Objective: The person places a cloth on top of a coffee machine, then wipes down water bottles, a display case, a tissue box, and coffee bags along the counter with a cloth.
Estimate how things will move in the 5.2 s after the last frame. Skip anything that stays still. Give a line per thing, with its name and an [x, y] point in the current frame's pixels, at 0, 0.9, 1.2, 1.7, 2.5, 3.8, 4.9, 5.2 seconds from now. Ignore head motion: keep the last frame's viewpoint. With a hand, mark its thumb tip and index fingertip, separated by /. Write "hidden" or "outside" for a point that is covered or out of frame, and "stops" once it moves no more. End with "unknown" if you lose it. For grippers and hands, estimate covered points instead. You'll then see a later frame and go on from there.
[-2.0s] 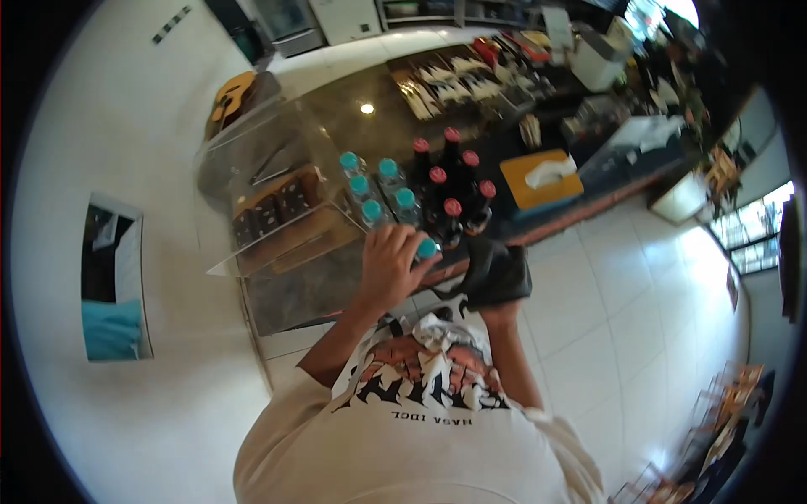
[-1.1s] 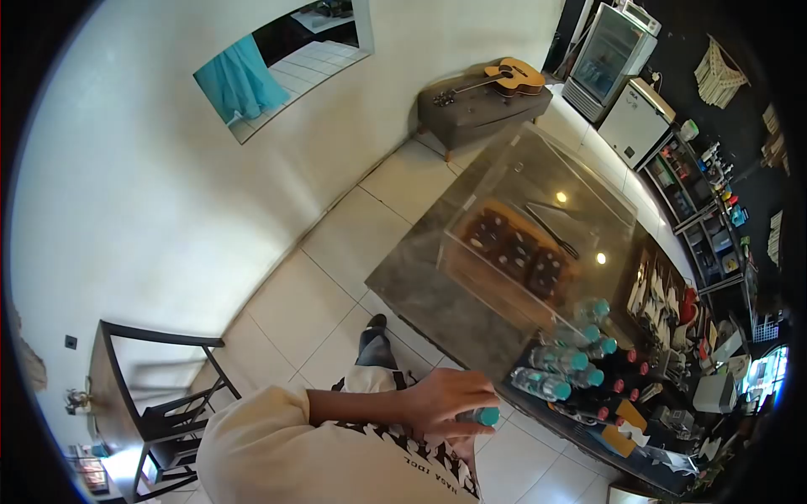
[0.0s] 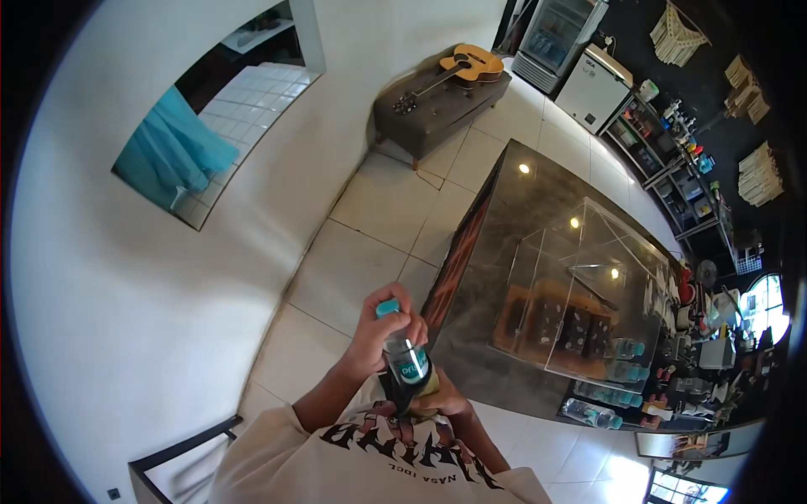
dark gray and olive cloth: [411, 391] [394, 228] [400, 215] [408, 209] [417, 211] [374, 206] [393, 497] outside
clear water bottle with teal cap: [403, 352] [410, 191] [400, 176] [409, 174] [410, 176] [383, 156] [410, 501] outside
left hand: [410, 320]/[405, 315] [425, 171]/[421, 171] [407, 149]/[410, 150] [416, 148]/[422, 147] [417, 151]/[422, 154] [392, 128]/[398, 129] outside outside
right hand: [409, 405]/[398, 375] [382, 221]/[398, 214] [413, 195]/[400, 195] [401, 206]/[406, 194] [414, 196]/[411, 193] [368, 196]/[371, 184] [378, 487]/[405, 483] outside

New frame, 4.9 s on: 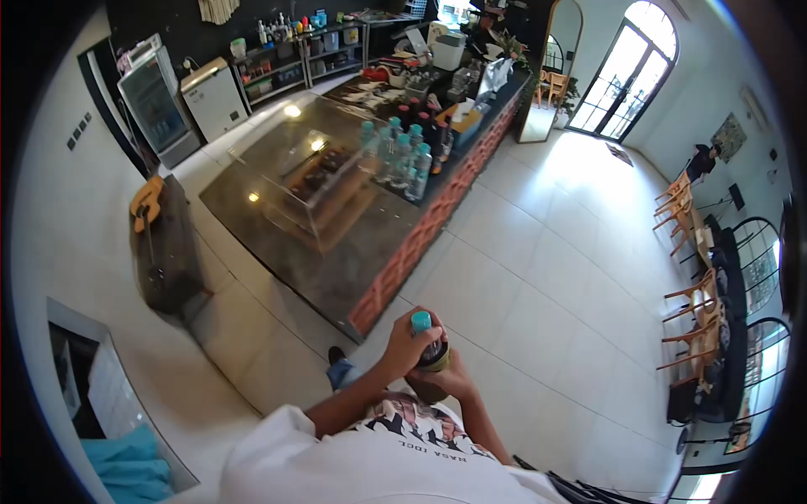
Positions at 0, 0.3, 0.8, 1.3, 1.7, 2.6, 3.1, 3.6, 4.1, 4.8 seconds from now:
dark gray and olive cloth: [434, 362] [478, 362] [485, 267] [489, 190] [482, 159] [464, 173] [467, 158] [465, 152] [466, 144] [464, 144]
clear water bottle with teal cap: [429, 343] [472, 327] [458, 245] [465, 175] [467, 152] [439, 138] [433, 144] stops
left hand: [435, 329]/[436, 327] [488, 296]/[488, 294] [440, 195]/[446, 203] [451, 135]/[456, 141] [469, 117]/[455, 117] [444, 123]/[430, 117] [441, 133]/[430, 124] [441, 139]/[431, 130] stops
right hand: [414, 373]/[419, 348] [462, 375]/[464, 352] [473, 277]/[477, 262] [477, 200]/[483, 182] [485, 168]/[467, 160] [457, 168]/[449, 172] [466, 148]/[460, 154] [477, 143]/[458, 145] [478, 130]/[460, 132] [472, 126]/[457, 132]

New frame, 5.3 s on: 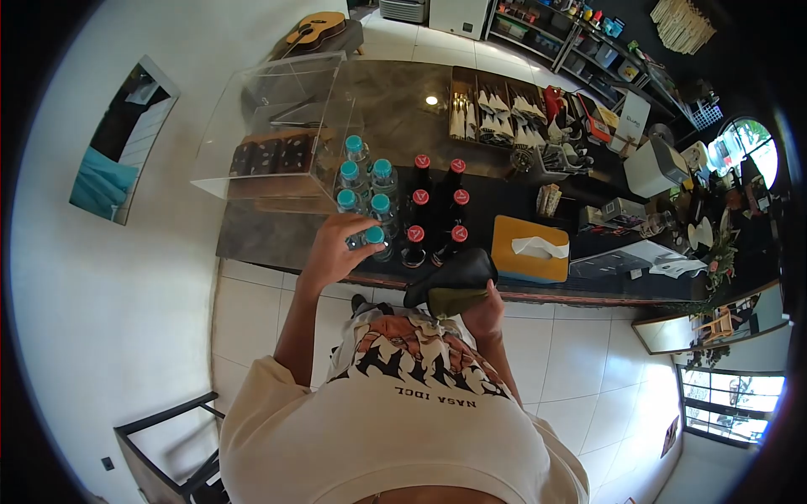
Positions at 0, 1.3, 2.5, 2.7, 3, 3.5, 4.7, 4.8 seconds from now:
dark gray and olive cloth: [454, 282] [458, 286] [496, 300] [498, 345] [475, 300] [343, 345] [305, 292] [287, 283]
clear water bottle with teal cap: [383, 212] [383, 213] [354, 177] [415, 252] [451, 303] [364, 315] [316, 268] [297, 261]
left hand: [380, 247]/[376, 224] [384, 214]/[376, 194] [294, 182]/[274, 151] [387, 262]/[365, 211] [442, 330]/[441, 286] [326, 346]/[323, 307] [287, 239]/[315, 248] [267, 227]/[298, 235]
right hand: [490, 280]/[471, 262] [483, 299]/[470, 270] [529, 325]/[513, 278] [508, 369]/[513, 302] [425, 312]/[452, 278] [326, 339]/[360, 293] [273, 304]/[305, 272] [260, 322]/[286, 282]

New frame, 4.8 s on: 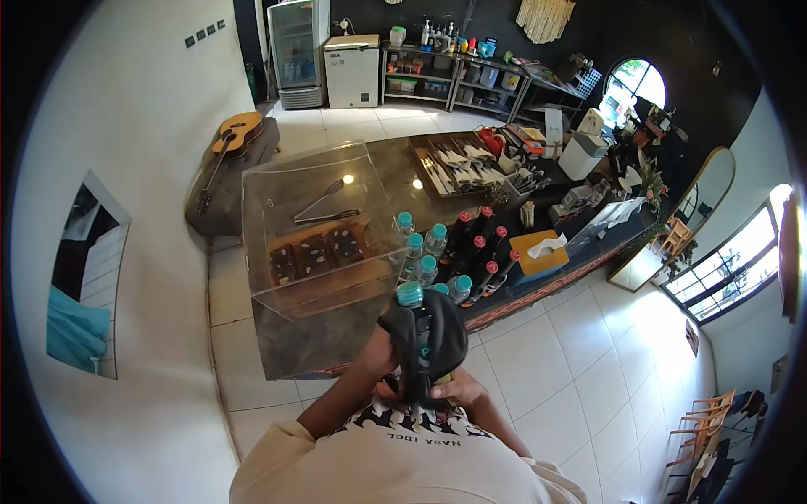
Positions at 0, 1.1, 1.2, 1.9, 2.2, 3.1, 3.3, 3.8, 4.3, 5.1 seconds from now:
dark gray and olive cloth: [435, 343] [443, 325] [444, 338] [439, 328] [441, 326] [438, 330] [447, 333] [453, 370] [429, 348] [424, 339]
clear water bottle with teal cap: [417, 328] [431, 320] [435, 329] [421, 323] [423, 313] [434, 324] [451, 339] [469, 331] [504, 233] [458, 246]
left hand: [394, 305]/[419, 302] [455, 332]/[444, 302] [453, 345]/[450, 314] [459, 326]/[446, 303] [441, 333]/[410, 281] [445, 344]/[437, 308] [456, 338]/[457, 310] [446, 370]/[457, 339] [404, 316]/[434, 325] [401, 310]/[429, 318]
right hand: [432, 387]/[420, 349] [410, 365]/[423, 329] [410, 376]/[418, 337] [415, 356]/[433, 323] [413, 366]/[425, 327] [467, 326]/[476, 297] [462, 321]/[463, 295] [483, 309]/[486, 299] [541, 209]/[546, 210] [462, 224]/[483, 222]

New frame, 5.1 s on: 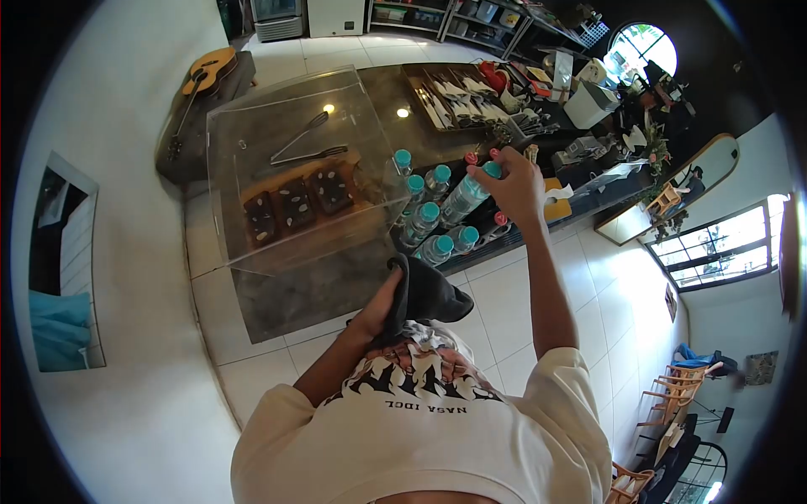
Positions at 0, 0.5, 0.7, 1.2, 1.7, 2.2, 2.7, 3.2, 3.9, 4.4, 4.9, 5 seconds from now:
dark gray and olive cloth: [424, 297] [421, 294] [420, 293] [421, 290] [422, 291] [421, 291] [425, 287] [413, 294] [401, 293] [406, 293] [460, 361] [458, 358]
clear water bottle with teal cap: [468, 195] [453, 206] stops
clear water bottle with teal cap: [436, 183] [436, 183] [436, 183] [436, 183] [436, 183] [436, 183] [436, 183] [436, 181] [441, 175] [476, 134] [472, 309] [478, 307]
left hand: [399, 265]/[429, 273] [395, 262]/[424, 272] [395, 262]/[423, 272] [397, 260]/[425, 269] [399, 261]/[426, 270] [399, 261]/[426, 271] [401, 259]/[427, 268] [387, 268]/[413, 276] [371, 269]/[402, 274] [374, 273]/[401, 274] [445, 343]/[456, 301] [451, 356]/[466, 315]
right hand: [475, 171]/[498, 170] [452, 192]/[478, 188] [449, 194]/[474, 191] [454, 205]/[467, 191] [459, 205]/[470, 192] [452, 205]/[469, 196] [453, 192]/[466, 183] [435, 185]/[441, 165] [443, 173]/[452, 155] [504, 140]/[521, 120] [518, 292]/[507, 263] [504, 296]/[492, 271]

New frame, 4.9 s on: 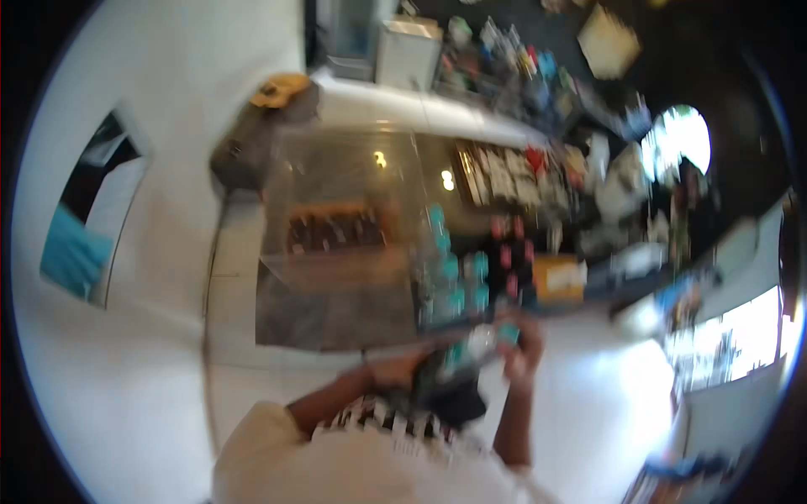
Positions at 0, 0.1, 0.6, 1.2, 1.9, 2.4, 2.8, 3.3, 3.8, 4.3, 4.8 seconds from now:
dark gray and olive cloth: [448, 397] [447, 396] [468, 416] [450, 438] [448, 450] [453, 436] [430, 446] [471, 458] [515, 444] [482, 430] [462, 437]
clear water bottle with teal cap: [469, 352] [474, 354] [436, 398] [441, 407] [423, 448] [426, 438] [411, 441] [459, 454] [506, 440] [489, 413] [463, 408]
left hand: [438, 378]/[456, 341] [441, 392]/[463, 359] [430, 411]/[446, 395] [467, 429]/[442, 406] [423, 473]/[434, 433] [420, 448]/[426, 431] [427, 435]/[408, 425] [477, 463]/[474, 440] [515, 462]/[528, 439] [502, 423]/[498, 406] [444, 397]/[475, 397]
right hand: [511, 337]/[508, 313] [499, 340]/[493, 319] [469, 407]/[453, 385] [451, 465]/[442, 426] [462, 473]/[429, 451] [463, 465]/[440, 440] [444, 465]/[439, 426] [457, 480]/[448, 442] [479, 464]/[478, 428] [487, 427]/[473, 413] [521, 411]/[518, 401]

